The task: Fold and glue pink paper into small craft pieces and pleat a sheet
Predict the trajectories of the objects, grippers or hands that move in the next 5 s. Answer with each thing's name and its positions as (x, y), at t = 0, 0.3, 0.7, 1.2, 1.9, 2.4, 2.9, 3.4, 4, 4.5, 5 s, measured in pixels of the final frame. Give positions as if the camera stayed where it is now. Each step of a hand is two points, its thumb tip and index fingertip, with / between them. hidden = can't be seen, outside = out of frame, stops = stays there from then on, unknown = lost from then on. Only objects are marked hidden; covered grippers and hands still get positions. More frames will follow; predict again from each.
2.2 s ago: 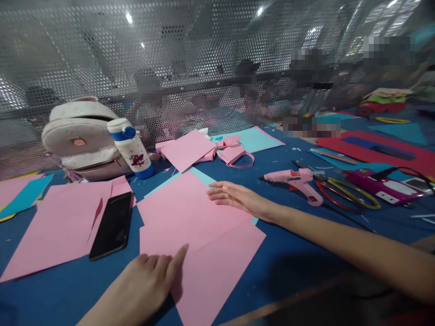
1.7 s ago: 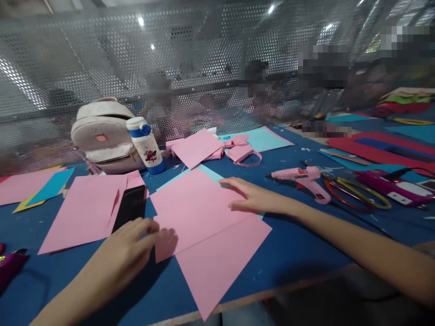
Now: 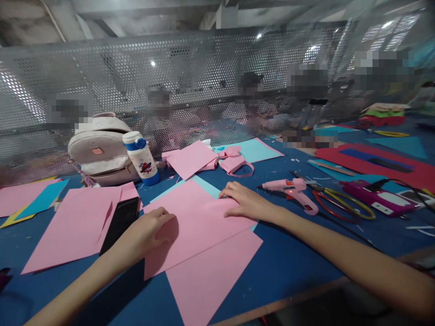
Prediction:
pink paper sheet: (197, 231) (197, 230) (197, 228) (198, 229) (203, 224) (203, 223) (203, 223) (203, 223) (194, 197) (200, 227) (194, 225)
left hand: (166, 234)/(176, 219) (166, 234)/(175, 222) (163, 231)/(175, 215) (177, 230)/(186, 213) (181, 234)/(182, 208) (180, 233)/(184, 212) (180, 232)/(185, 212) (181, 232)/(186, 214) (150, 201)/(154, 203) (163, 260)/(169, 262) (162, 247)/(164, 252)
right hand: (223, 214)/(220, 201) (223, 213)/(219, 202) (227, 198)/(223, 198) (225, 200)/(219, 202) (224, 194)/(219, 197) (225, 199)/(216, 198) (224, 199)/(215, 200) (223, 201)/(215, 200) (232, 188)/(227, 190) (247, 248)/(233, 238) (227, 222)/(236, 229)

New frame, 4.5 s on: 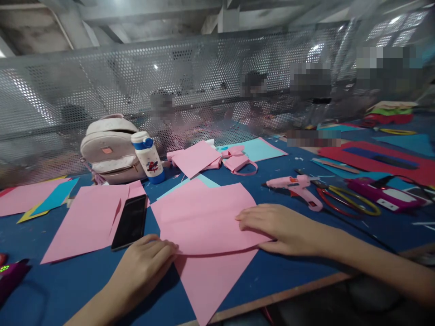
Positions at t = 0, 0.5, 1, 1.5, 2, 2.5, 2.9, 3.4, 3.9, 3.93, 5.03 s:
pink paper sheet: (207, 222) (201, 220) stops
left hand: (173, 252)/(178, 254) (172, 239)/(173, 245) (216, 280)/(220, 238) (202, 255)/(214, 237) (204, 256)/(213, 235) (206, 256)/(213, 236) (206, 260)/(213, 236) stops
right hand: (253, 241)/(239, 233) (233, 217)/(242, 224) (226, 212)/(236, 216) (227, 209)/(239, 211) (231, 208)/(239, 211) (230, 208)/(239, 212) (230, 208)/(239, 211) (231, 210)/(239, 212) (231, 209)/(239, 210) (231, 209)/(239, 210) (229, 209)/(229, 210)

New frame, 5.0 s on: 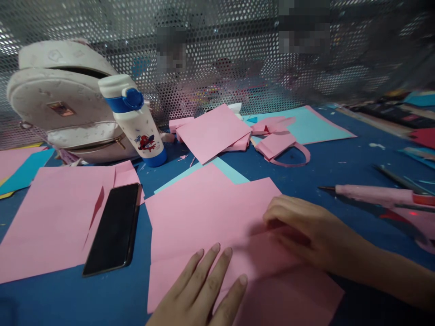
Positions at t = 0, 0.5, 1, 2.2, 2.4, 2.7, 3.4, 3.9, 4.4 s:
left hand: (224, 308)/(245, 279) (220, 291)/(239, 270) unknown
right hand: (272, 234)/(271, 233) (281, 277)/(242, 270) (280, 274)/(244, 269) (279, 271)/(243, 267) (277, 270)/(242, 266) (279, 271)/(242, 267) (278, 270)/(243, 266) (278, 278)/(239, 267) (276, 276)/(241, 268)

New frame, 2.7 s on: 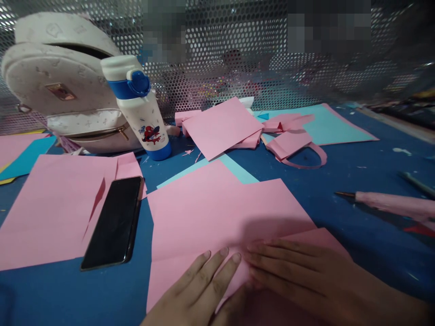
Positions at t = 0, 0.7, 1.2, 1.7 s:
left hand: (220, 298)/(247, 280) (219, 296)/(247, 280) (220, 303)/(249, 280) (159, 318)/(200, 283)

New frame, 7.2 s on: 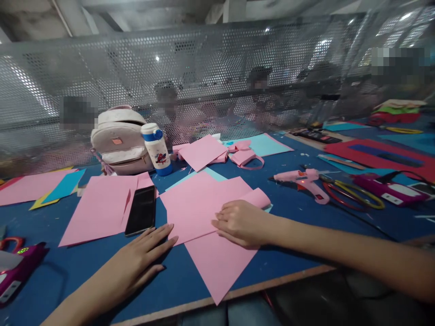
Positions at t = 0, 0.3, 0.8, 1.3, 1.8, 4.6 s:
left hand: (162, 262)/(179, 238) (154, 262)/(176, 244) (144, 248)/(184, 241) (170, 245)/(201, 238) (194, 237)/(221, 227) (263, 226)/(275, 213)
right hand: (218, 233)/(218, 228) (220, 228)/(225, 228) (223, 225)/(228, 227) (223, 224)/(228, 228) (222, 219)/(226, 225) (225, 209)/(213, 213)

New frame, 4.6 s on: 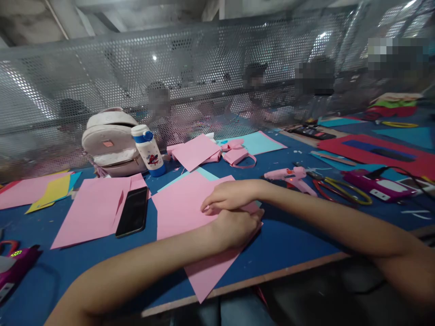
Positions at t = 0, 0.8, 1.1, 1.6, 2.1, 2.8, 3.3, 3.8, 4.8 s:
pink paper sheet: (198, 213) (205, 203) (233, 238) (195, 233) (207, 227) (206, 226) (206, 226) (206, 227) (209, 233)
left hand: (249, 224)/(262, 211) (215, 216)/(217, 216) (207, 217)/(211, 225) (181, 207)/(183, 214) (179, 196)/(182, 197) (173, 214)/(171, 209) (182, 213)/(184, 211) (181, 233)/(191, 223) (176, 276)/(185, 234)
right hand: (212, 208)/(202, 212) (217, 189)/(204, 192) (214, 186)/(199, 176) (211, 200)/(215, 201) (222, 198)/(218, 195) (218, 199)/(216, 192) (219, 200)/(217, 203) (218, 222)/(215, 215) (241, 237)/(229, 205)

